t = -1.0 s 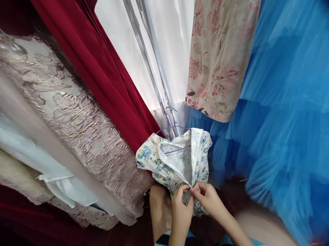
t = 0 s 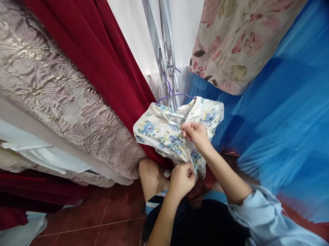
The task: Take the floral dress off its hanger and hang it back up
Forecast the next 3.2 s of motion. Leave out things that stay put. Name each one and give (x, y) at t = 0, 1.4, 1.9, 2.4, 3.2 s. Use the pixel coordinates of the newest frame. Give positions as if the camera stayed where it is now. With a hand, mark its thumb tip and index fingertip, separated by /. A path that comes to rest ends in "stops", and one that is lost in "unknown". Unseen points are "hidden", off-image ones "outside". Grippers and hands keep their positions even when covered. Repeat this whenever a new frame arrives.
white dress with blue flowers: (176, 135) (168, 131) (193, 168) (198, 162) (160, 144)
left hand: (191, 174)/(193, 176) (114, 111)/(117, 119) (189, 139)/(191, 143) (184, 166)/(183, 167) (127, 113)/(135, 106)
right hand: (181, 124)/(183, 132) (185, 145)/(191, 150) (189, 167)/(182, 159) (203, 138)/(206, 141) (186, 134)/(185, 135)

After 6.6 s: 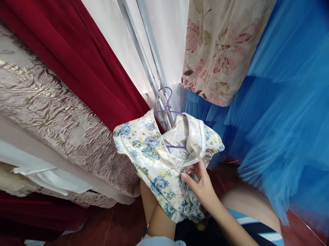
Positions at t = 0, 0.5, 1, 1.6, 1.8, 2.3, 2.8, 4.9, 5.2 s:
white dress with blue flowers: (167, 164) (164, 164) (165, 160) (166, 156) (167, 157) (167, 155) (167, 154) (179, 145) (180, 143)
right hand: (184, 173)/(189, 162) (177, 178)/(185, 175) (185, 176)/(188, 180) (185, 179)/(185, 179) (184, 180)/(183, 183) (175, 128)/(174, 129) (177, 109)/(177, 110) (182, 144)/(186, 142) (182, 150)/(185, 145)

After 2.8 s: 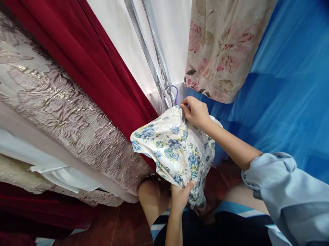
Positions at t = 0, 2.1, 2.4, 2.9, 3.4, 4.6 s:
white dress with blue flowers: (175, 150) (184, 143) (185, 140) (194, 149) (207, 187) (192, 158)
left hand: (193, 180)/(182, 165) (151, 136)/(153, 132) unknown
right hand: (183, 107)/(183, 108) (187, 141)/(191, 139) (188, 147)/(191, 143) (193, 160)/(188, 158) (211, 183)/(209, 186) (214, 145)/(214, 146)

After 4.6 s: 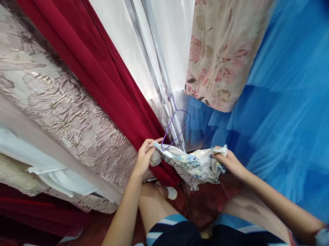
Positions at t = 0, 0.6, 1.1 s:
white dress with blue flowers: (189, 165) (184, 171) (175, 170)
purple wire hanger: (176, 123) (177, 122) (183, 123)
left hand: (157, 145)/(156, 146) (167, 147)/(167, 147) (167, 132)/(164, 132)
right hand: (212, 153)/(213, 154) (180, 151)/(173, 151) (177, 155)/(172, 157)

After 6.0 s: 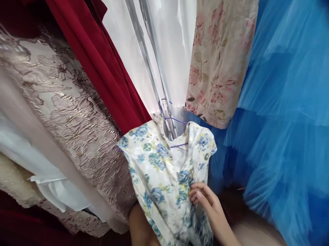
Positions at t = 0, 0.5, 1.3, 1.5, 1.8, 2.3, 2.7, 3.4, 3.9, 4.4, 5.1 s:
white dress with blue flowers: (169, 179) (165, 176) (173, 160) (173, 161) (171, 162) (170, 163) (169, 154) (192, 181) (190, 202) (202, 194) (176, 177)
right hand: (197, 191)/(191, 188) (186, 177)/(186, 184) (184, 193)/(188, 201) (182, 174)/(185, 184) (170, 137)/(172, 143) (167, 140)/(171, 144) (173, 148)/(178, 152) (187, 185)/(187, 183) (185, 173)/(186, 172) (192, 149)/(197, 150) (190, 140)/(188, 137)

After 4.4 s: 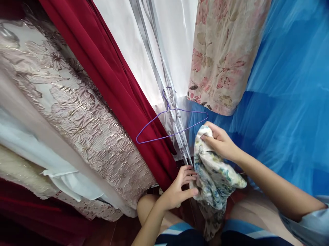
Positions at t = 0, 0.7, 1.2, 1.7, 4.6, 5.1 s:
white dress with blue flowers: (213, 178) (184, 164) (173, 162) (187, 154) (178, 164) (175, 168)
left hand: (199, 194)/(194, 171) (132, 154)/(134, 154) (145, 126)/(147, 124) (152, 128)/(147, 130) unknown
right hand: (202, 136)/(206, 137) (197, 129)/(194, 126) (188, 137)/(190, 139) (214, 119)/(212, 110) (204, 182)/(196, 182) (200, 183)/(196, 179)

